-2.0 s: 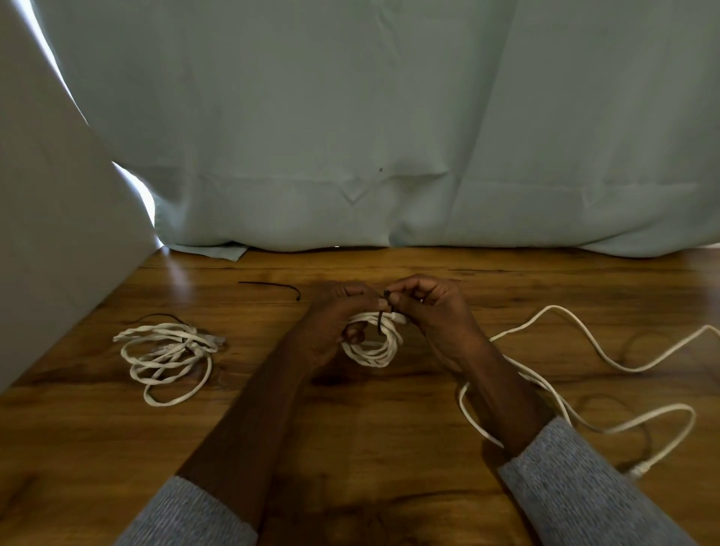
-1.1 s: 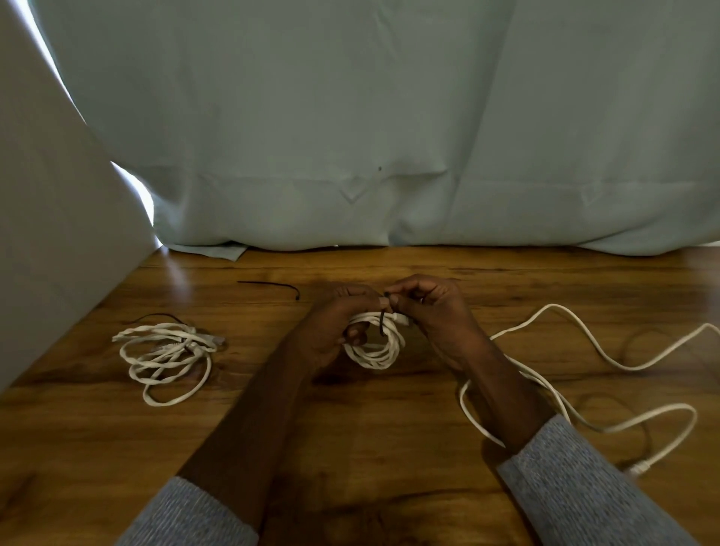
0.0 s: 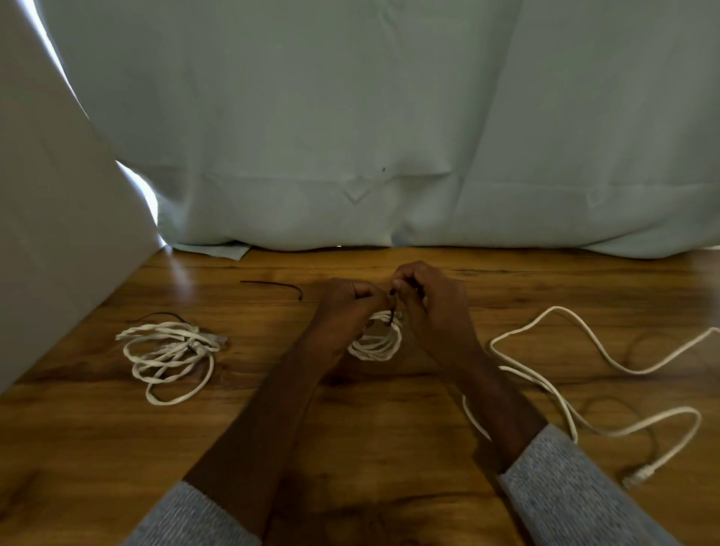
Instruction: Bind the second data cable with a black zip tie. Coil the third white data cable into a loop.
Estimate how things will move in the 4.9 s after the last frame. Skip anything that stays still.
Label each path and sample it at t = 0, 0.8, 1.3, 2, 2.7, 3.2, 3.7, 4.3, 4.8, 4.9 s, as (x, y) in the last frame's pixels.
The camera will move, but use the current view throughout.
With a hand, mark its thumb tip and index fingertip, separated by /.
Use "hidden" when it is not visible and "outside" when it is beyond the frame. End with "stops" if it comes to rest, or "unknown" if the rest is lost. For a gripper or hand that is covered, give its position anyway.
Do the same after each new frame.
white data cable: (376, 337) (381, 323) (382, 326) (381, 325) (382, 298) (269, 326) (257, 321) (248, 330) stops
black zip tie: (393, 306) (407, 283) (413, 279) (409, 271) (414, 270) (308, 322) (288, 341) (288, 345) stops
white data cable: (568, 391) (568, 391) (568, 391) (568, 391) (568, 391) (568, 391) (568, 391) (568, 391) (568, 391) (610, 400)
loosely bundled white data cable: (170, 357) (170, 357) (170, 357) (170, 357) (170, 357) (170, 357) (155, 347) (164, 347) stops
left hand: (389, 296)/(392, 305) (401, 299)/(399, 293) (392, 298)/(397, 299) (396, 297)/(395, 294) (397, 306)/(395, 305) (280, 337)/(279, 332) (262, 339)/(265, 325) (340, 342)/(339, 347) (484, 390)/(486, 386) (526, 405)/(526, 401)
right hand: (399, 279)/(395, 284) (430, 258)/(424, 264) (440, 250)/(435, 254) (404, 274)/(396, 288) (411, 269)/(406, 291) (300, 336)/(293, 335) (293, 354)/(291, 333) (352, 346)/(344, 346) (535, 373)/(528, 370) (584, 398)/(578, 389)

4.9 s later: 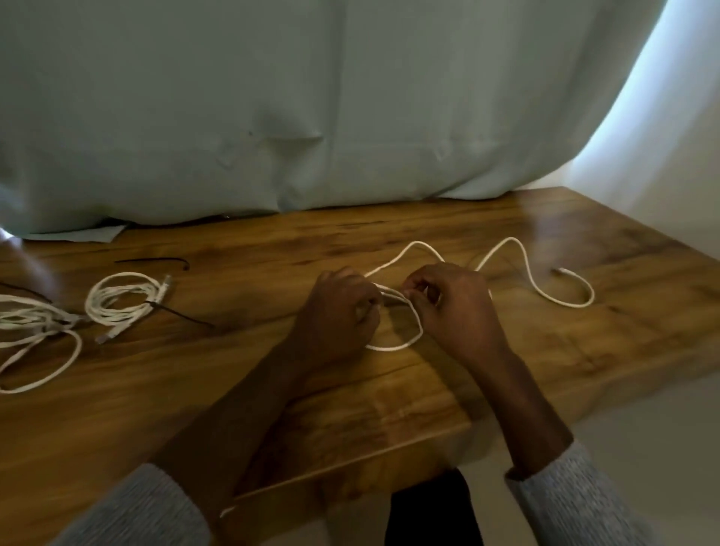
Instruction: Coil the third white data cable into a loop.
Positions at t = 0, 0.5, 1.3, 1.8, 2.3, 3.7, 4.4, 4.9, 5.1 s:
white data cable: (433, 293) (449, 280) (400, 234) (354, 243) (353, 247) (354, 280) (341, 283) (344, 269) (338, 259)
left hand: (377, 309)/(378, 307) (400, 290)/(399, 301) (318, 218)/(326, 249) (265, 195)/(298, 194) (247, 200)/(266, 196) (270, 219)/(305, 229) (223, 196)/(246, 189) (289, 232)/(287, 214) (288, 233)/(286, 227)
right hand: (413, 293)/(407, 287) (464, 267)/(464, 272) (310, 173)/(310, 191) (293, 251)/(273, 243) (278, 284)/(289, 288) (305, 235)/(300, 245) (288, 281)/(271, 274) (284, 275)/(276, 283) (304, 236)/(292, 273)

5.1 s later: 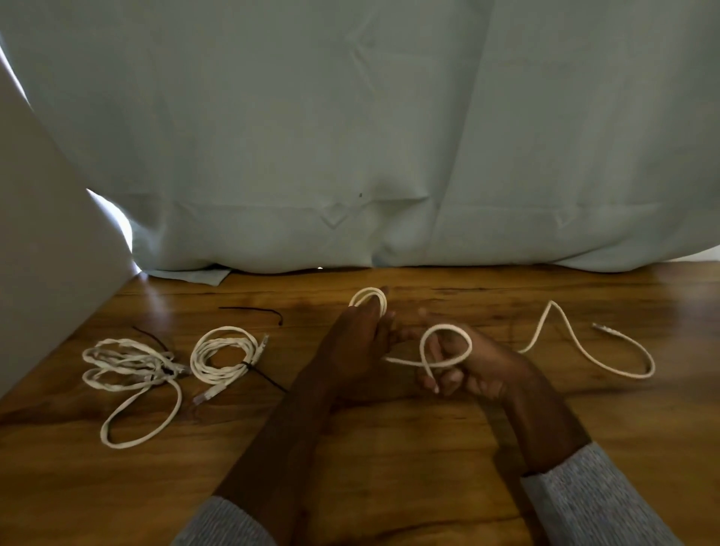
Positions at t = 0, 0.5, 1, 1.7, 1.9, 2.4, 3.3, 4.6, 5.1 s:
white data cable: (446, 341) (433, 313) (440, 322) (436, 302) (435, 300) (422, 309) (381, 306) (397, 322) (397, 324)
left hand: (396, 309)/(390, 298) (391, 312)/(400, 341) (410, 325)/(410, 353) (396, 303)/(407, 347) (408, 309)/(418, 356) (392, 294)/(409, 318) (334, 260)/(372, 255) (400, 304)/(404, 322) (393, 287)/(400, 316)
right hand: (415, 315)/(395, 354) (469, 274)/(456, 279) (460, 317)/(451, 301) (441, 311)/(435, 297) (436, 296)/(425, 288) (433, 304)/(434, 334) (414, 335)/(412, 350) (447, 285)/(421, 313) (385, 363)/(386, 378)

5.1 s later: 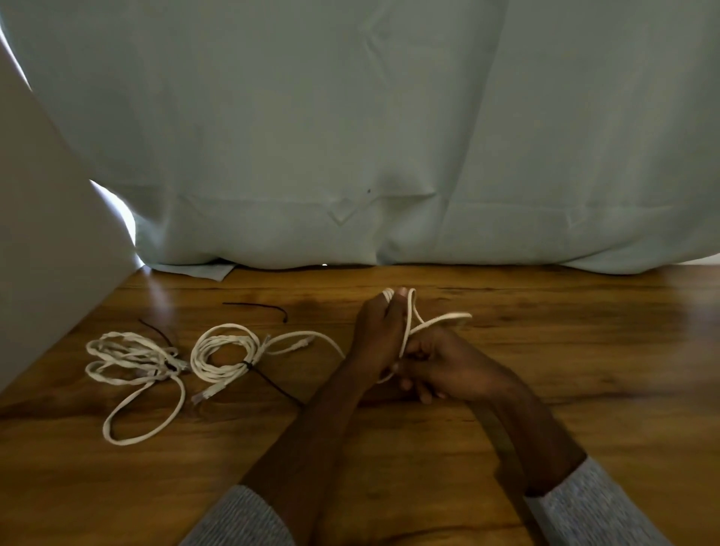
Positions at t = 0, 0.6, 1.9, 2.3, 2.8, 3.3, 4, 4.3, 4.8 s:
white data cable: (406, 323) (440, 333) (432, 317) (425, 316) (387, 292) (365, 294) (374, 279) (395, 298) (415, 324)
left hand: (402, 286)/(408, 315) (419, 294)/(420, 329) (419, 287)/(449, 349) (428, 291)/(453, 328) (366, 249)/(411, 251) (348, 248)/(364, 243) (382, 269)/(382, 246) (397, 289)/(411, 312) (416, 294)/(430, 345)
right hand: (393, 363)/(394, 378) (479, 286)/(487, 307) (455, 297)/(446, 310) (453, 296)/(442, 314) (411, 346)/(394, 341) (387, 365)/(396, 379) (392, 366)/(408, 387) (421, 332)/(423, 341) (441, 297)/(432, 292)

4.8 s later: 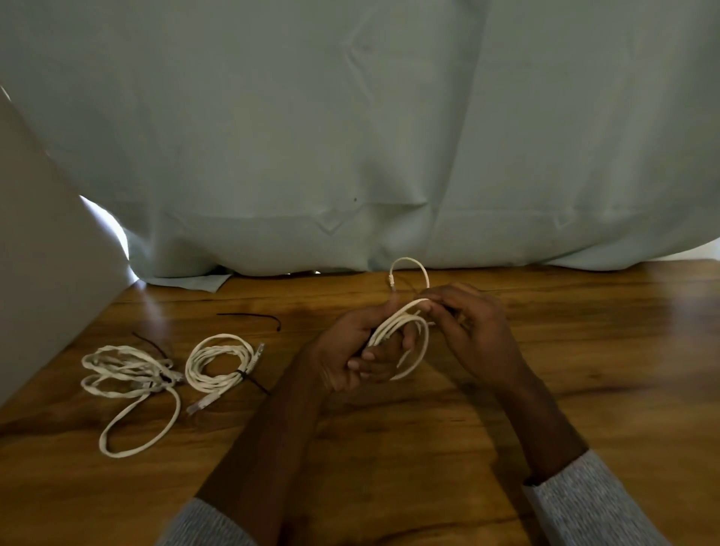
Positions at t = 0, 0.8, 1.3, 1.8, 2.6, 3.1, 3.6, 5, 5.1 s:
white data cable: (402, 328) (363, 309) (375, 320) (393, 335) (394, 334) (404, 331) (380, 316) (393, 333) (392, 334)
left hand: (401, 299)/(416, 348) (337, 266)/(376, 273) (371, 279)/(395, 307) (399, 303)/(408, 343) (394, 293)/(394, 327) (399, 289)/(406, 328) (361, 275)/(383, 299) (383, 288)/(394, 332) (381, 290)/(388, 330)
right hand: (426, 300)/(417, 296) (383, 351)/(382, 369) (384, 368)/(388, 379) (399, 336)/(402, 333) (396, 300)/(400, 326) (432, 281)/(402, 324) (383, 321)/(371, 326) (414, 300)/(403, 308) (410, 299)/(395, 318)

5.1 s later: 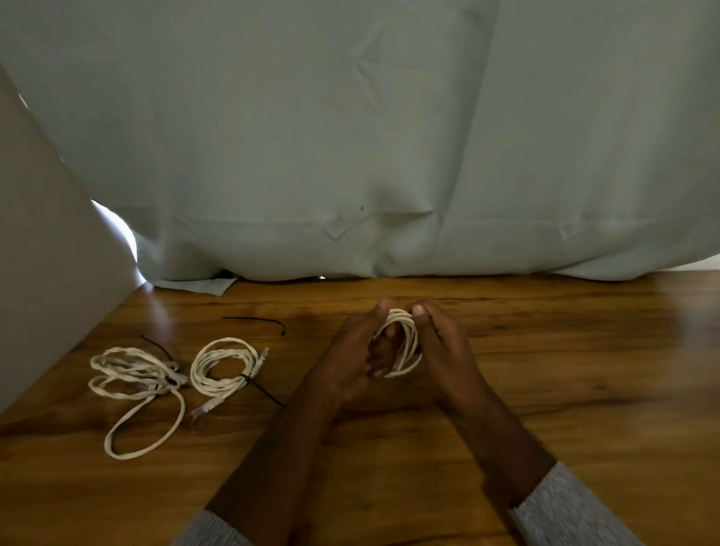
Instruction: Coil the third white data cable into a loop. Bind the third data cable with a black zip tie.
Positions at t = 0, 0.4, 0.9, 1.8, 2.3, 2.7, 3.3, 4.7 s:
white data cable: (397, 341) (395, 333) (294, 347) (270, 333) (324, 335) (355, 341) (314, 322) (321, 314)
black zip tie: (258, 319) (258, 319) (258, 319) (319, 318) (367, 304) (360, 298) (334, 330) (335, 337)
left hand: (386, 297)/(393, 337) (396, 305)/(402, 340) (277, 313)/(289, 326) (240, 311)/(263, 329) (303, 307)/(315, 311) (360, 312)/(363, 310) (281, 302)/(301, 296) (294, 300)/(305, 300)
right hand: (415, 306)/(401, 324) (415, 292)/(398, 329) (314, 302)/(299, 329) (335, 318)/(339, 325) (385, 330)/(385, 350) (383, 330)/(386, 352) (361, 347)/(364, 359) (365, 353)/(370, 361)

